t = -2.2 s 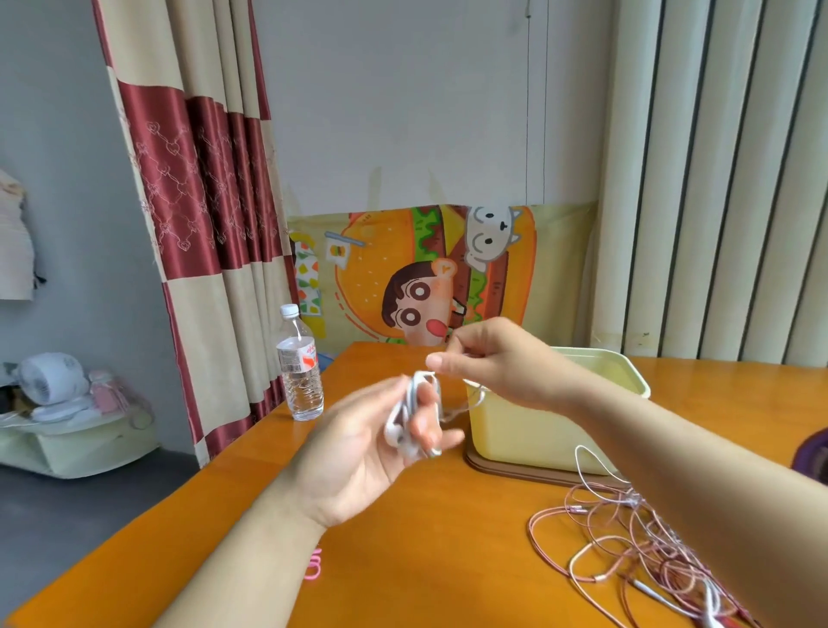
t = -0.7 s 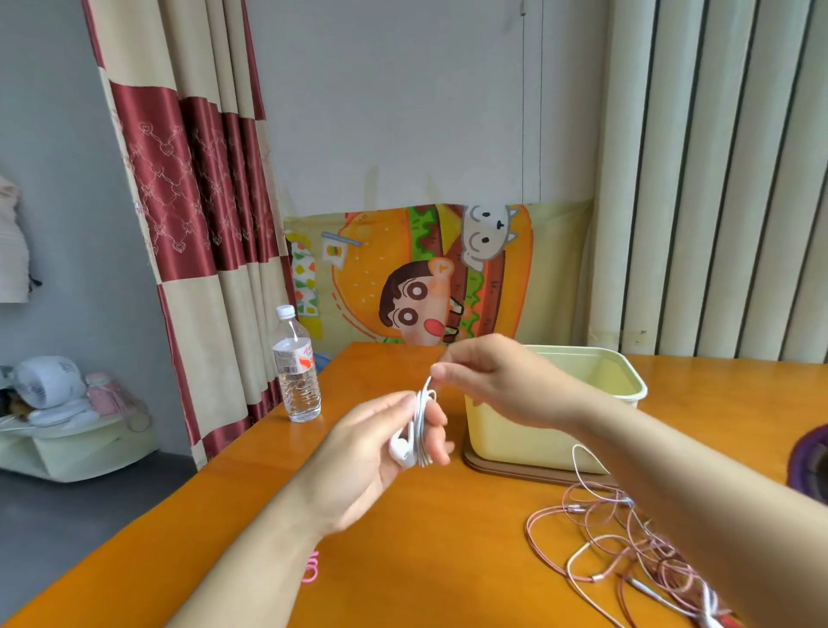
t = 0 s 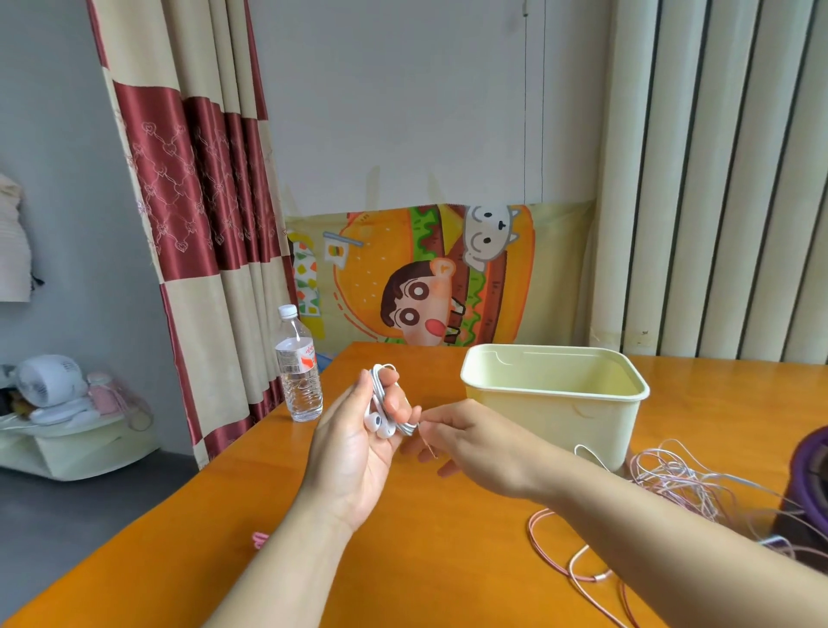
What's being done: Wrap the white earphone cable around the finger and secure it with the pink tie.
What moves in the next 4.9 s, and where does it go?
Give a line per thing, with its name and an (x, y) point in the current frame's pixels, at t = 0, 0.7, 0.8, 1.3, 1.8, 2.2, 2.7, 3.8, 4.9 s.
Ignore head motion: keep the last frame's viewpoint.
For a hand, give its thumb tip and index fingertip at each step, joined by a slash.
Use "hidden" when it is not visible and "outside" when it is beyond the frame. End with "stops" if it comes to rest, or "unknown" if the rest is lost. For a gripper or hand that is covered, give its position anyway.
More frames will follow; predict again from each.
coiled white earphones: (386, 407) (399, 403) (402, 404) (411, 413) (418, 422) (440, 416) (441, 396) (440, 394) (426, 438)
left hand: (370, 365)/(398, 374) (382, 374)/(401, 397) (384, 376)/(404, 403) (414, 385)/(421, 425) (408, 383)/(413, 429) (425, 382)/(446, 417) (426, 371)/(437, 347) (455, 394)/(459, 409) (453, 433)/(447, 460)
right hand: (418, 419)/(411, 457) (426, 418)/(415, 418) (430, 414)/(413, 406) (419, 398)/(399, 379) (423, 416)/(417, 412) (430, 395)/(440, 399) (443, 377)/(446, 381) (436, 391)/(449, 396) (438, 454)/(403, 417)

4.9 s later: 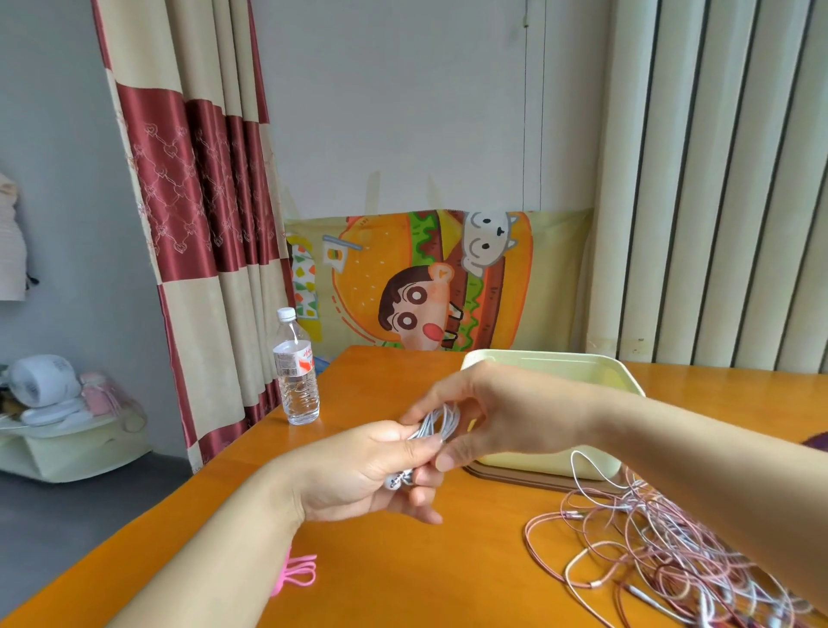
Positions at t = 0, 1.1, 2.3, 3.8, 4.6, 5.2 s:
coiled white earphones: (424, 443) (259, 494) (249, 522) (268, 526) (461, 423) (451, 441)
pink cable tie: hidden hidden (280, 572) (300, 545) (482, 423) (536, 466)
left hand: (452, 438)/(445, 465) (257, 506)/(262, 525) (250, 531)/(270, 546) (269, 538)/(270, 557) (472, 426)/(490, 420) (459, 449)/(473, 466)
right hand: (436, 459)/(402, 421) (290, 499)/(289, 489) (276, 586)/(283, 570) (306, 553)/(312, 550) (479, 439)/(477, 432) (518, 437)/(516, 435)

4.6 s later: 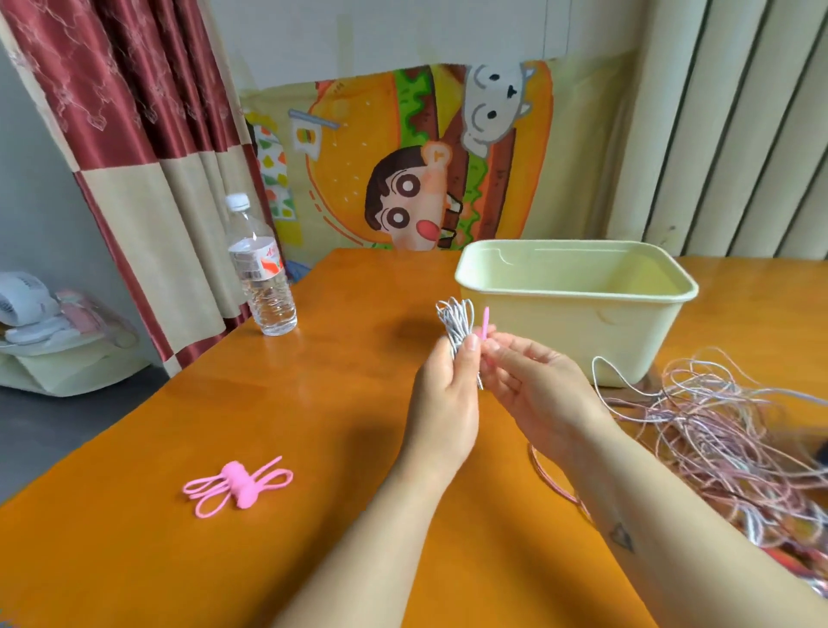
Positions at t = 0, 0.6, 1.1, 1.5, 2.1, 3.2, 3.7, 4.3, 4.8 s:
coiled white earphones: (457, 328) (444, 349) (479, 435) (474, 399) (455, 369) (461, 383) (490, 399) (512, 400) (524, 390)
pink cable tie: (485, 326) (553, 378) (484, 398) (481, 393) (471, 378) (472, 401) (486, 434) (521, 397) (523, 385)
left hand: (471, 331)/(496, 323) (455, 359)/(473, 378) (518, 408)/(513, 420) (493, 393)/(494, 407) (473, 370)/(472, 390) (473, 388)/(467, 414) (491, 423)/(480, 455) (529, 404)/(523, 391) (534, 387)/(541, 372)
right hand: (481, 347)/(477, 338) (532, 342)/(530, 341) (490, 386)/(480, 380) (486, 395)/(489, 391) (481, 400)/(492, 373) (488, 403)/(483, 406) (463, 405)/(444, 412) (511, 380)/(511, 374) (519, 369)/(516, 361)

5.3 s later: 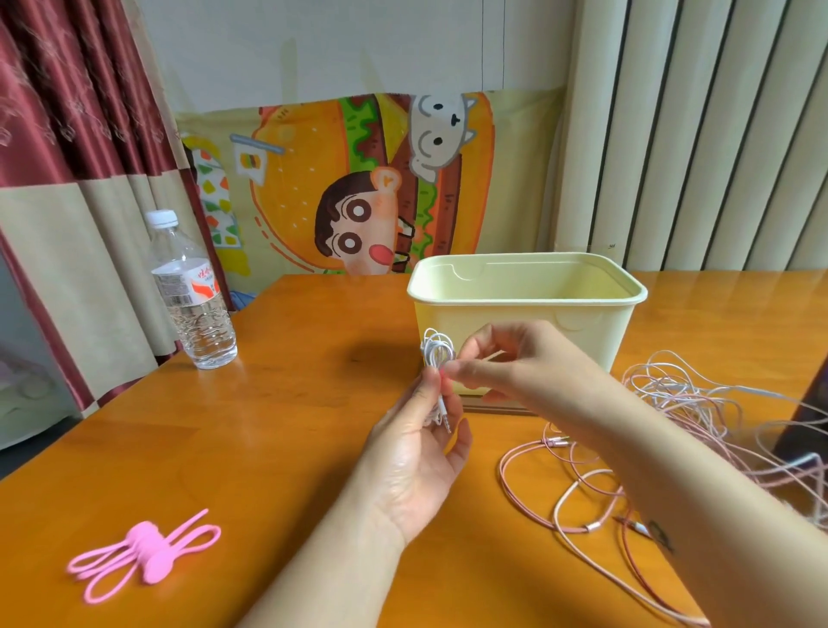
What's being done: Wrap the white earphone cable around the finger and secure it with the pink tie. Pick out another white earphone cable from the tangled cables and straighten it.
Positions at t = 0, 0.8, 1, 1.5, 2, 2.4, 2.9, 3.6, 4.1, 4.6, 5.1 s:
coiled white earphones: (437, 370) (446, 384) (441, 390) (419, 366) (442, 380) (433, 377) (439, 376) (445, 395) (441, 375) (482, 262) hidden
pink cable tie: (441, 372) (450, 380) (447, 386) (432, 368) (452, 374) (450, 371) (444, 371) (463, 395) (457, 384) (482, 262) hidden
left hand: (444, 368)/(453, 358) (454, 376)/(463, 367) (453, 380)/(456, 370) (417, 348)/(427, 339) (442, 352)/(454, 357) (436, 351)/(448, 348) (437, 352)/(448, 345) (447, 359)/(458, 360) (447, 363)/(456, 362) (525, 480)/(534, 461) (521, 490)/(521, 496)
right hand: (435, 365)/(456, 371) (448, 370)/(451, 378) (447, 383)/(446, 387) (444, 367)/(446, 374) (455, 367)/(458, 367) (440, 393)/(436, 366) (441, 359)/(448, 361) (450, 368)/(449, 374) (447, 354)/(447, 352) (485, 253)/(489, 242) (584, 397)/(560, 391)

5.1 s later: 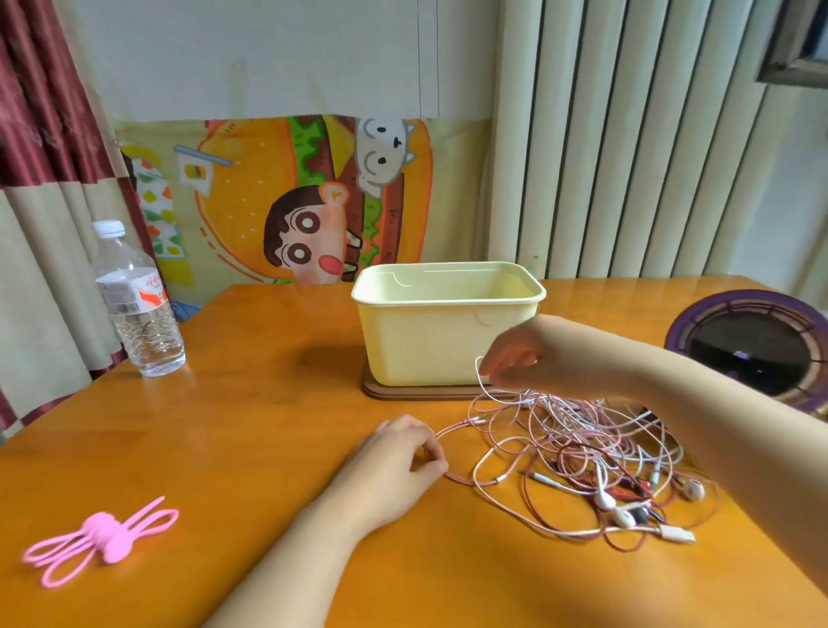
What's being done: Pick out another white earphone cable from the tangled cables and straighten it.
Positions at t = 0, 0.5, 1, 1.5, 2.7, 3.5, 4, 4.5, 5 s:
long white earphone cable: hidden hidden hidden (617, 356) (505, 138) (454, 255) (468, 166) (501, 341) (492, 214)
tangled pink and white cables: (582, 453) (582, 453) (582, 453) (582, 453) (523, 423) (452, 408) (378, 441) (406, 461) (396, 454)
left hand: (447, 457)/(447, 462) (432, 456)/(440, 457) (424, 449)/(432, 455) (424, 441)/(435, 449) (467, 123)/(477, 115) (424, 154)/(370, 207) (436, 98)/(428, 196) (497, 232)/(474, 258) (456, 230)/(461, 241)
right hand: (490, 374)/(473, 371) (582, 397)/(569, 399) (623, 337)/(588, 331) (605, 329)/(565, 316) (695, 96)/(670, 101) (623, 257)/(683, 279) (581, 215)/(582, 232) (595, 310)/(543, 296) (516, 200)/(513, 238)

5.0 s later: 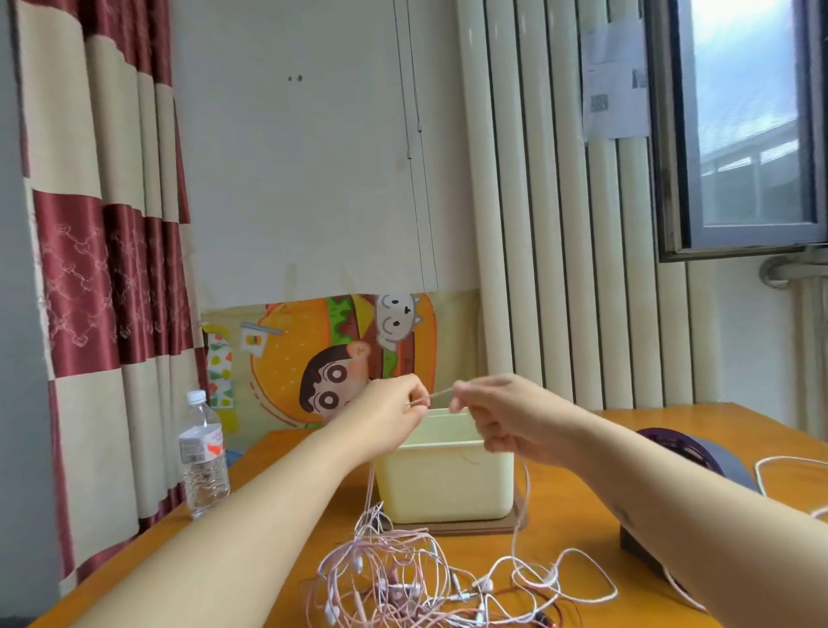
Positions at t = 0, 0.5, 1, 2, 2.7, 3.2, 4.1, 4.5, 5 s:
long white earphone cable: (442, 392) (498, 351) (561, 342) (506, 448) (503, 436) (483, 438) (480, 439) (490, 457) (486, 461)
tangled pink and white cables: (395, 579) (455, 531) (569, 538) (513, 566) (512, 550) (500, 555) (494, 565) (500, 578) (501, 590)
left hand: (425, 401)/(429, 407) (468, 413)/(472, 447) (583, 439)/(586, 441) (497, 481)/(500, 492) (489, 468)/(499, 472) (489, 467)/(475, 459) (490, 451)/(485, 448) (498, 476)/(501, 476) (492, 467)/(497, 462)
right hand: (451, 386)/(448, 410) (547, 291)/(521, 305) (568, 261)/(556, 283) (485, 435)/(493, 449) (488, 430)/(486, 431) (485, 435)/(497, 446) (482, 419)/(480, 436) (485, 432)/(501, 446) (482, 434)/(494, 455)

